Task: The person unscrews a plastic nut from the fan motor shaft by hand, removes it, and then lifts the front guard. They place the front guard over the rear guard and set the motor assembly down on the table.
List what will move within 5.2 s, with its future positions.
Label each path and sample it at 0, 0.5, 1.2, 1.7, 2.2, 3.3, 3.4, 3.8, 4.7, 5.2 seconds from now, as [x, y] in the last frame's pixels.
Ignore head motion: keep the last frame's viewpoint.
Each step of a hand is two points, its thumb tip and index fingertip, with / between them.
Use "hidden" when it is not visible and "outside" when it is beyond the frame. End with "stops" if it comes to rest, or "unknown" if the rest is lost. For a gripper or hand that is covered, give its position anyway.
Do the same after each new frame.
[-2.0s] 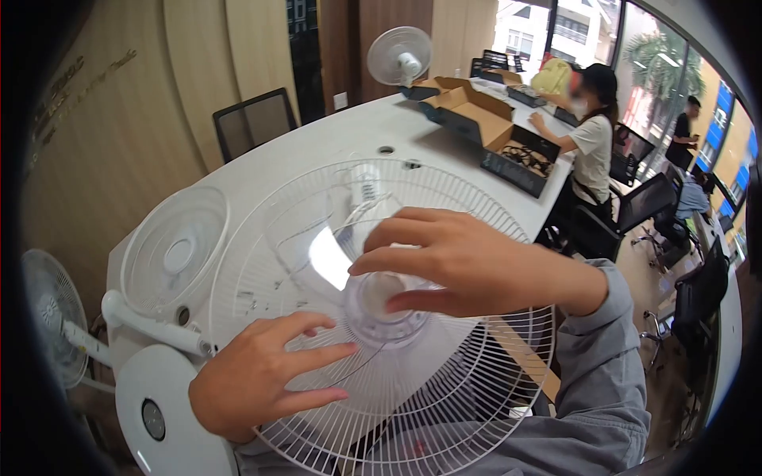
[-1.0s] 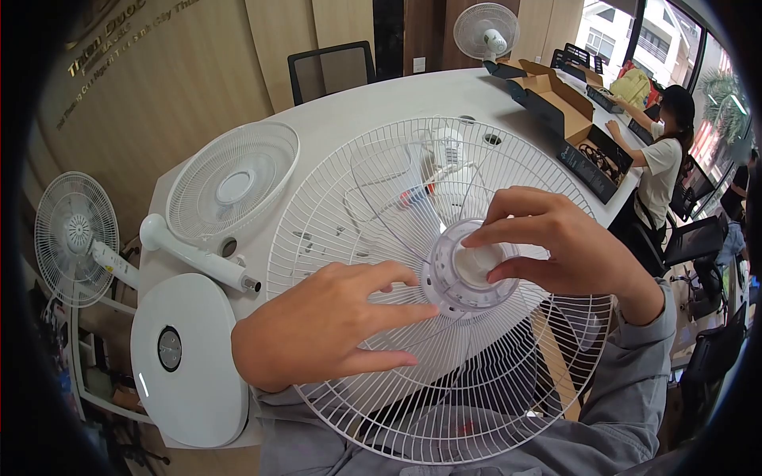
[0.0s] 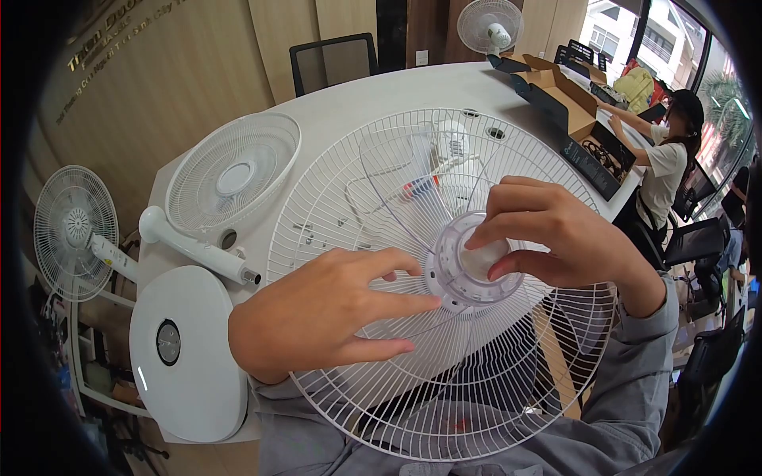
white plastic blade nut: [485, 257] [488, 248] [488, 250] [486, 251] [487, 251] [502, 243] [508, 245] [506, 248] [502, 252] [498, 246]
clear plastic fan blade: [475, 261] [475, 258] [477, 257] [476, 258] [476, 257] [489, 251] [497, 251] [497, 255] [494, 255] [490, 251]
left hand: [408, 351]/[433, 306] [406, 349]/[437, 306] [405, 348]/[439, 306] [405, 350]/[440, 307] [404, 347]/[439, 306] [350, 221]/[345, 178] [354, 218]/[354, 172] [312, 199]/[311, 140] [309, 169]/[325, 160] [309, 170]/[323, 159]
right hand: [493, 283]/[484, 244] [473, 280]/[514, 245] [478, 283]/[503, 240] [484, 287]/[501, 240] [492, 285]/[501, 237] [499, 279]/[500, 234] [506, 281]/[500, 237] [518, 281]/[488, 246] [516, 278]/[485, 263] [512, 286]/[510, 244]

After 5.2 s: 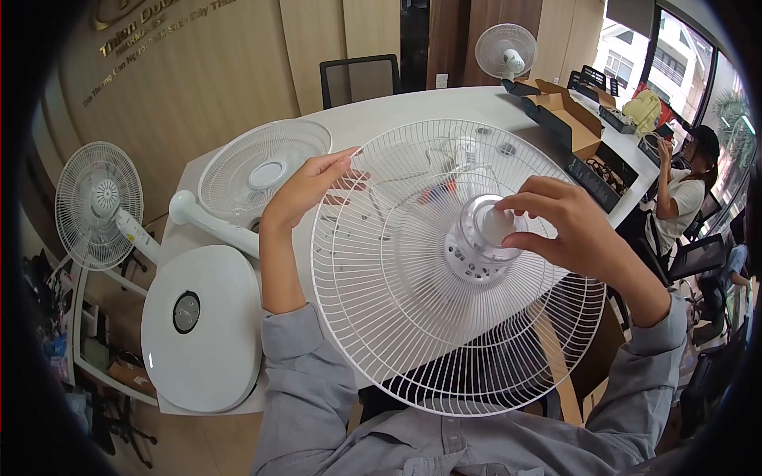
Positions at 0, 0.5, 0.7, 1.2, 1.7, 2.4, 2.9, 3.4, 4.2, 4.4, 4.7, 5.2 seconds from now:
Toshiba front fan guard: [265, 174] [265, 174] [265, 174] [265, 174] [265, 174] [265, 174] [267, 172] [273, 127] [335, 8] [404, 46] [473, 133] [487, 130]
left hand: [349, 158]/[358, 153] [351, 159]/[360, 155] [351, 158]/[360, 153] [347, 157]/[357, 153] [351, 155]/[361, 157] [327, 159]/[339, 162] [298, 208]/[286, 190] [267, 124]/[253, 119] [115, 29]/[138, 9] [146, 68]/[171, 47] [228, 127]/[255, 114] [266, 127]/[296, 115]
right hand: [507, 247]/[505, 214] [492, 244]/[492, 220] [504, 242]/[492, 228] [577, 197]/[569, 177] [599, 215]/[582, 199] [599, 210]/[580, 194] [592, 222]/[580, 196] [588, 231]/[576, 207] [598, 215]/[586, 197] [617, 210]/[585, 194] [647, 221]/[607, 194] [634, 199]/[620, 172]

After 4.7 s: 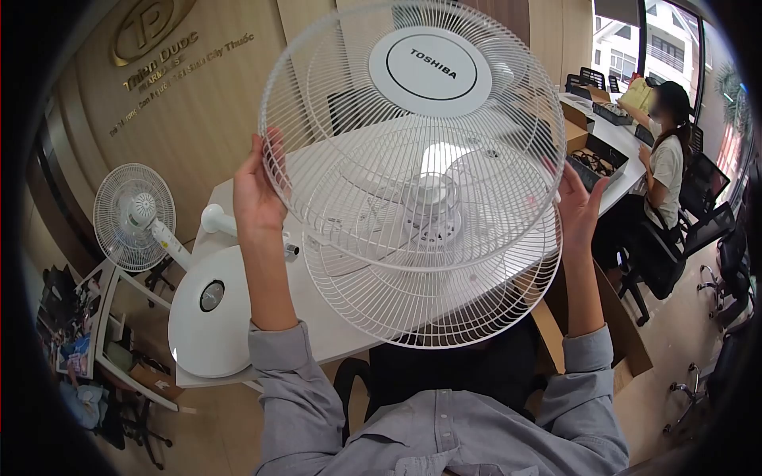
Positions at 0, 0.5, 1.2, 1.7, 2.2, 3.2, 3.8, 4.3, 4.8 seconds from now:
Toshiba front fan guard: [414, 129] [421, 123] [407, 134] [422, 164] [385, 127] [412, 169] [422, 171] [384, 181] [343, 175]
left hand: [250, 136]/[266, 129] [273, 136]/[290, 128] [257, 147]/[301, 134] [267, 145]/[297, 125] [261, 156]/[278, 128] [271, 157]/[291, 148] [285, 212]/[297, 193] [271, 239]/[290, 215] [261, 249]/[269, 228]
right hand: [595, 175]/[552, 160] [569, 155]/[557, 137] [551, 107]/[538, 104] [561, 103]/[545, 96] [525, 97]/[497, 105] [541, 88]/[518, 91] [525, 122]/[519, 111] [473, 91]/[463, 88] [408, 65]/[402, 64]

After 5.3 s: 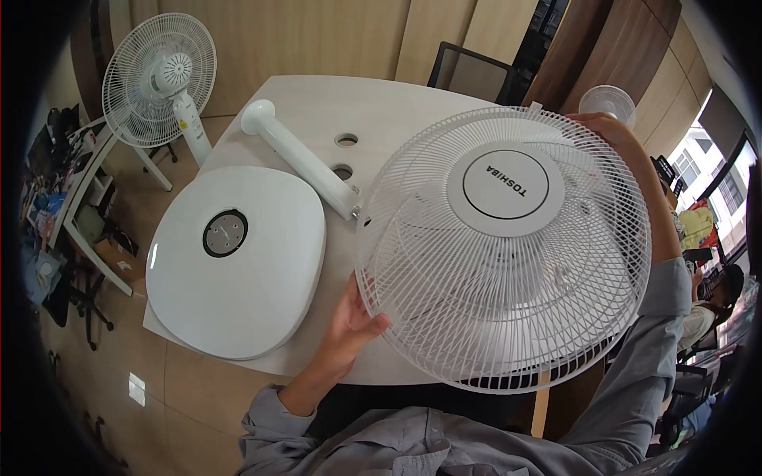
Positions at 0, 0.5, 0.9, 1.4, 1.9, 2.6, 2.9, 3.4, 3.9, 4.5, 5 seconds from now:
rear guard with motor assembly: [502, 259] [507, 261] [519, 268] [531, 277] [531, 278] [532, 292] [533, 286] [533, 283] stops
Toshiba front fan guard: [505, 238] [508, 246] [526, 255] [547, 271] [551, 275] [553, 280] [556, 278] [555, 276] stops
left hand: [390, 317]/[374, 267] [375, 292]/[375, 273] [395, 298]/[383, 265] [427, 308]/[413, 265] [432, 310]/[437, 277] [419, 316]/[418, 280] [417, 311]/[417, 283] [415, 308]/[416, 280] [411, 307]/[417, 280] [415, 305]/[421, 278] [421, 303]/[423, 280]
right hand: [583, 121]/[575, 117] [582, 134]/[573, 133] [604, 151]/[594, 148] [631, 194]/[619, 191] [639, 201]/[624, 200] [641, 204]/[627, 203] [637, 203]/[623, 212] [635, 198]/[623, 211] [632, 195]/[621, 209] [627, 196]/[620, 200] [596, 157]/[592, 170]

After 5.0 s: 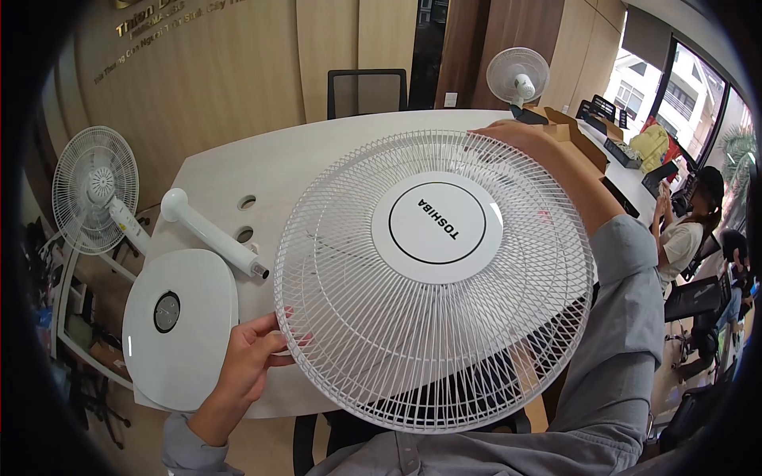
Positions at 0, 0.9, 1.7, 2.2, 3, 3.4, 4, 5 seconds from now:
left hand: [286, 338]/[296, 316] [369, 145]/[364, 163] [371, 148]/[371, 159] [378, 137]/[374, 169] [334, 152]/[336, 190] [324, 173]/[323, 206] [326, 170]/[330, 201] [328, 168]/[331, 202]
right hand: [465, 128]/[474, 142] [467, 131]/[476, 142] [469, 137]/[471, 146] [475, 136]/[481, 149] [475, 135]/[479, 148] [472, 132]/[474, 145] [473, 131]/[473, 144] [482, 130]/[478, 143]

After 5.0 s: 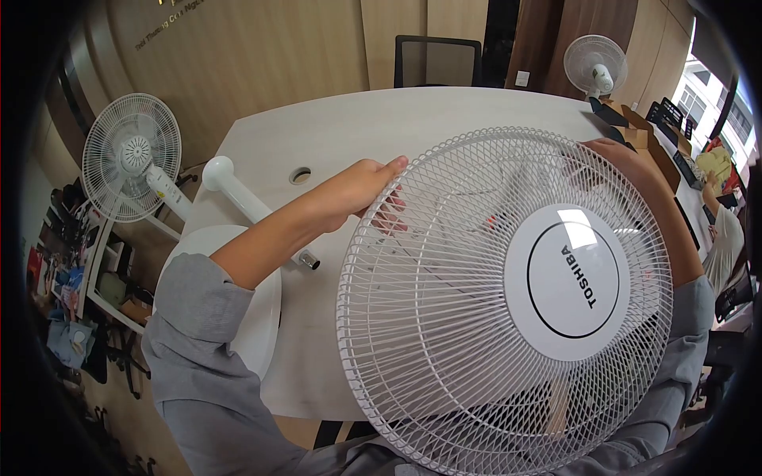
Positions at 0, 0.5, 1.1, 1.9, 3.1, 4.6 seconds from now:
rear guard with motor assembly: [501, 293] [498, 296] [501, 296] [498, 305] [532, 388] [510, 302]
Toshiba front fan guard: [511, 295] [509, 296] [512, 297] [511, 301] [541, 372] [514, 295]
left hand: [406, 158]/[404, 196] [409, 153]/[407, 194] [417, 149]/[420, 197] [363, 210]/[399, 240] [373, 389]/[363, 272] [469, 459]/[517, 456]
right hand: [583, 134]/[574, 146] [472, 119]/[490, 137] [476, 128]/[489, 134] [490, 121]/[492, 130] [556, 452]/[570, 433] [615, 168]/[629, 202]

